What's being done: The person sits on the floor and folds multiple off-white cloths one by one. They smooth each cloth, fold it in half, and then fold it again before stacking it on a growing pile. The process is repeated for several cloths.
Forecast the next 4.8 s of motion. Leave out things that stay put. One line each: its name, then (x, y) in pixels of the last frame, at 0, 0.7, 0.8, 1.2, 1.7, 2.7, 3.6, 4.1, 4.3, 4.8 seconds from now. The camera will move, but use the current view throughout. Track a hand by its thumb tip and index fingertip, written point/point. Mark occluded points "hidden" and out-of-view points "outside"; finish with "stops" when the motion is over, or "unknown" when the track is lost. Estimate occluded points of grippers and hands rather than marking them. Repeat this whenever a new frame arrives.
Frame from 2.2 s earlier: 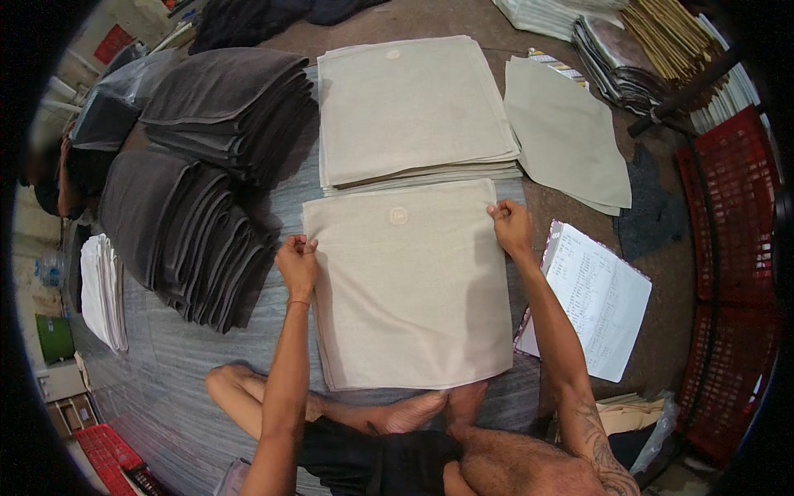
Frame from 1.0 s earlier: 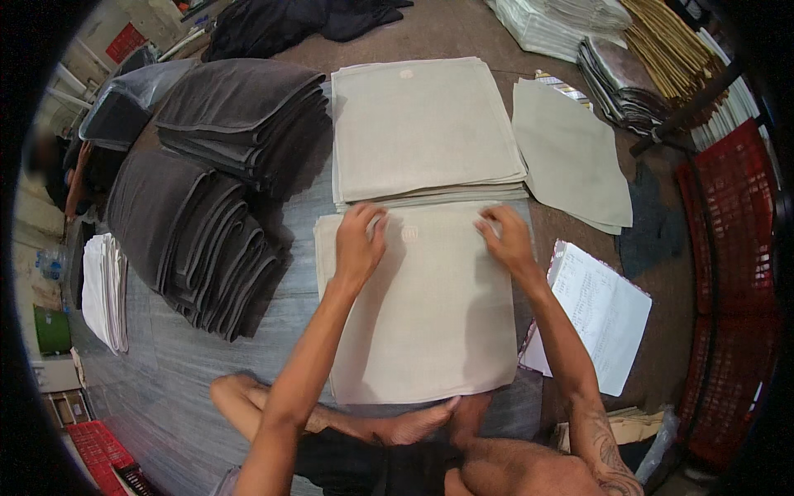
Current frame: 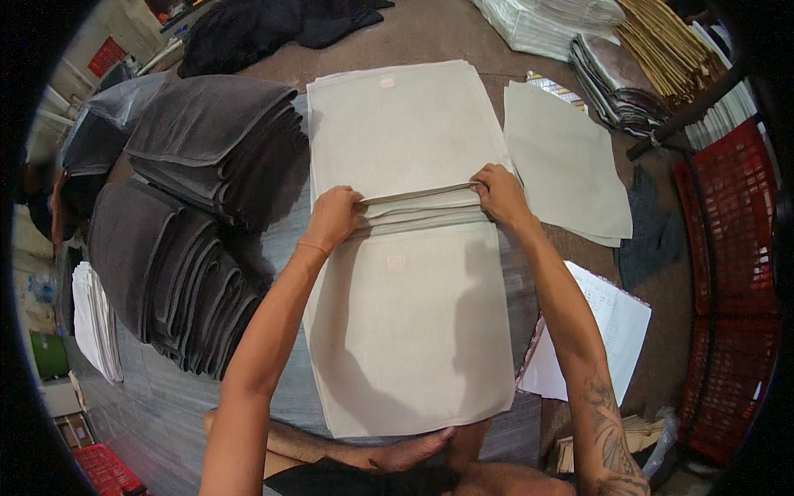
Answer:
thin bunch of off-white cloths: (404, 130) (400, 90) (465, 374) (417, 474) (412, 344) (412, 334) stops
thin bunch of off-white cloths: hidden (412, 136) (412, 136) (412, 136) (412, 136) (412, 136) (407, 132) (400, 126) (408, 125) (408, 12)
left hand: (358, 208)/(362, 202) (124, 189)/(121, 160) (109, 303)/(105, 283) (179, 369)/(179, 358) (309, 264)/(306, 263) (306, 246)/(298, 241) (367, 206)/(352, 203) (349, 193)/(347, 190) (345, 196)/(347, 192) (189, 49)/(196, 16)
right hand: (475, 186)/(473, 181) (643, 120)/(642, 103) (689, 219)/(687, 208) (621, 310)/(618, 314) (488, 248)/(501, 259) (486, 225)/(496, 226) (457, 187)/(460, 187) (442, 193)/(453, 184) (472, 182)/(475, 176) (612, 58)/(609, 39)

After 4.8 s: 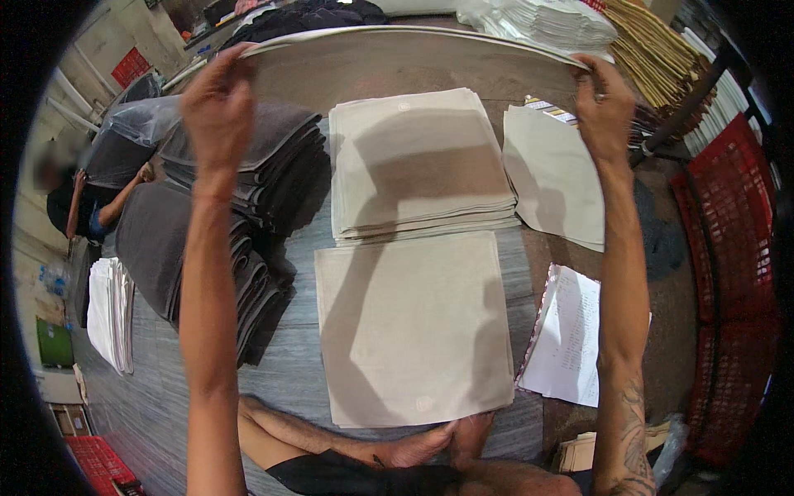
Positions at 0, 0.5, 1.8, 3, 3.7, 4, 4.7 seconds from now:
thin bunch of off-white cloths: (409, 52) (410, 249) (416, 328) stops
left hand: (243, 73)/(249, 47) (174, 134)/(180, 120) (333, 417)/(330, 412) (378, 215)/(374, 215) (368, 206)/(366, 204) (354, 217)/(354, 211) (358, 223)/(358, 217)
right hand: (574, 74)/(571, 58) (623, 103)/(615, 96) (530, 398)/(527, 390) (462, 196)/(464, 198) (456, 201)/(466, 197) (494, 200)/(490, 193) (487, 207)/(489, 199)

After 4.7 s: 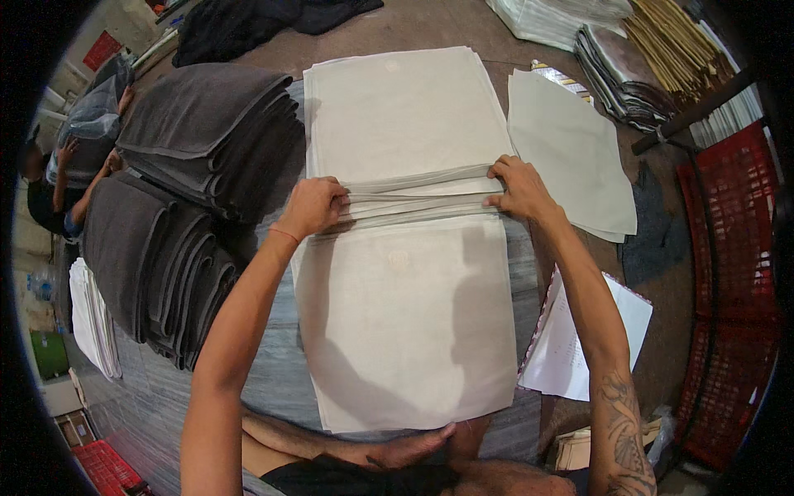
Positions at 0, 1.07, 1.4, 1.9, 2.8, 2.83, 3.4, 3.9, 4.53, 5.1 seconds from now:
bunch of off-white cloths with emblem: (406, 117) (409, 109) (409, 111) (410, 113) (410, 112) (410, 112) (408, 70) (414, 86) (385, 481) (408, 324)
left hand: (343, 202)/(342, 195) (339, 189)/(346, 181) (348, 192)/(346, 188) (345, 202)/(350, 199) (340, 186)/(339, 183) (340, 185)/(340, 183) (287, 80)/(303, 59) unknown
right hand: (493, 185)/(495, 176) (484, 187)/(494, 165) (492, 151)/(499, 148) (505, 179)/(501, 174) (487, 190)/(492, 170) (490, 186)/(493, 169) (525, 71)/(514, 50) unknown

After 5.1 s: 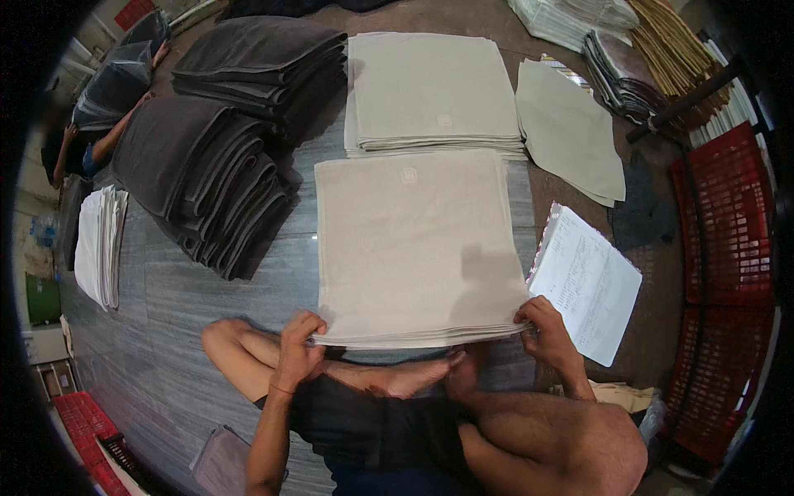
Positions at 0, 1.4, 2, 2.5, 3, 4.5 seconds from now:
bunch of off-white cloths with emblem: (429, 88) (429, 88) (432, 79) (431, 79) (433, 83) (442, 1)
left hand: (321, 344)/(321, 332) (375, 143)/(375, 130) (379, 122)/(375, 124) (379, 122)/(372, 123) (394, 129)/(380, 129) outside
right hand: (525, 334)/(518, 320) (449, 142)/(451, 130) (450, 127)/(452, 125) (479, 129)/(479, 121) (485, 134)/(489, 132) outside

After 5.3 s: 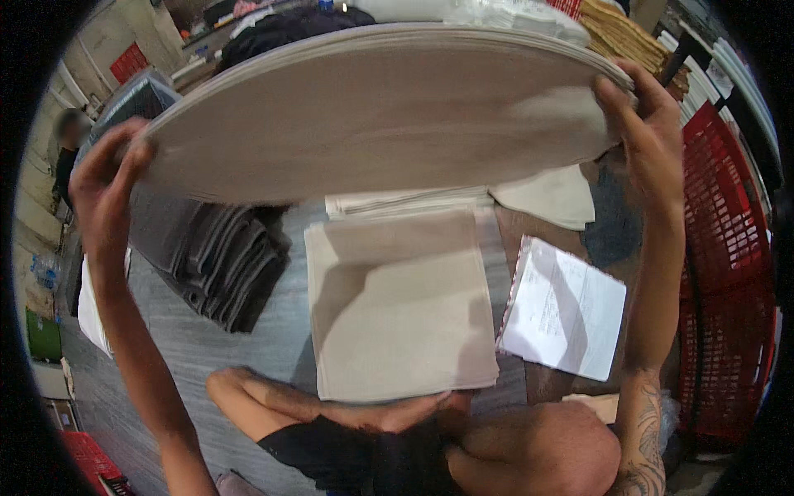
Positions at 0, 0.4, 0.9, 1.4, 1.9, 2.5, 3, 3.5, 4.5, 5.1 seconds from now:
bunch of off-white cloths with emblem: (385, 118) (395, 302) stops
thick bunch of off-white cloths: (392, 145) (392, 145) (392, 145) (399, 130) (396, 129) (394, 128) (394, 121) (393, 129) stops
left hand: (142, 151)/(143, 135) (312, 390)/(312, 380) (319, 400)/(321, 393) (387, 203)/(388, 191) (365, 184)/(365, 175) (367, 201)/(367, 191) (326, 151)/(339, 144) (332, 197)/(344, 184) (344, 182)/(342, 181) (348, 192)/(350, 192)
right hand: (597, 89)/(593, 71) (505, 354)/(499, 344) (500, 377)/(487, 366) (447, 177)/(443, 166) (448, 183)/(448, 173) (467, 181)/(463, 175) (482, 147)/(476, 143) (484, 170)/(474, 163) (477, 176)/(474, 174) (430, 199)/(428, 176)

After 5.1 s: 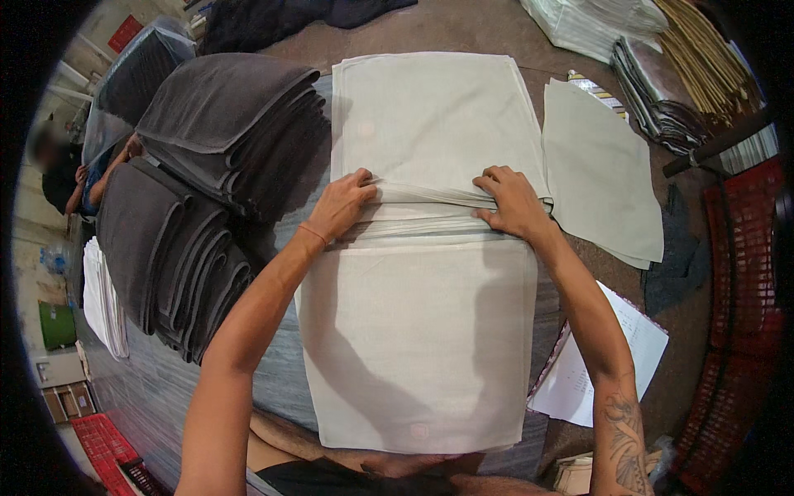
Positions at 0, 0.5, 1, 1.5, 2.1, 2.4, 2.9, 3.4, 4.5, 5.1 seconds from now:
thick bunch of off-white cloths: (435, 126) (434, 128) (433, 121) (436, 120) (437, 122) (439, 112) (438, 5) (405, 422) (391, 442) (406, 431)
left hand: (368, 195)/(371, 194) (363, 219)/(373, 201) (365, 182)/(364, 174) (365, 175)/(365, 166) (354, 146)/(359, 138) (346, 106)/(350, 87) unknown
right hand: (478, 213)/(479, 181) (481, 202)/(480, 180) (464, 202)/(478, 173) (522, 184)/(520, 167) (530, 141)/(529, 129) (537, 123)/(534, 107) unknown

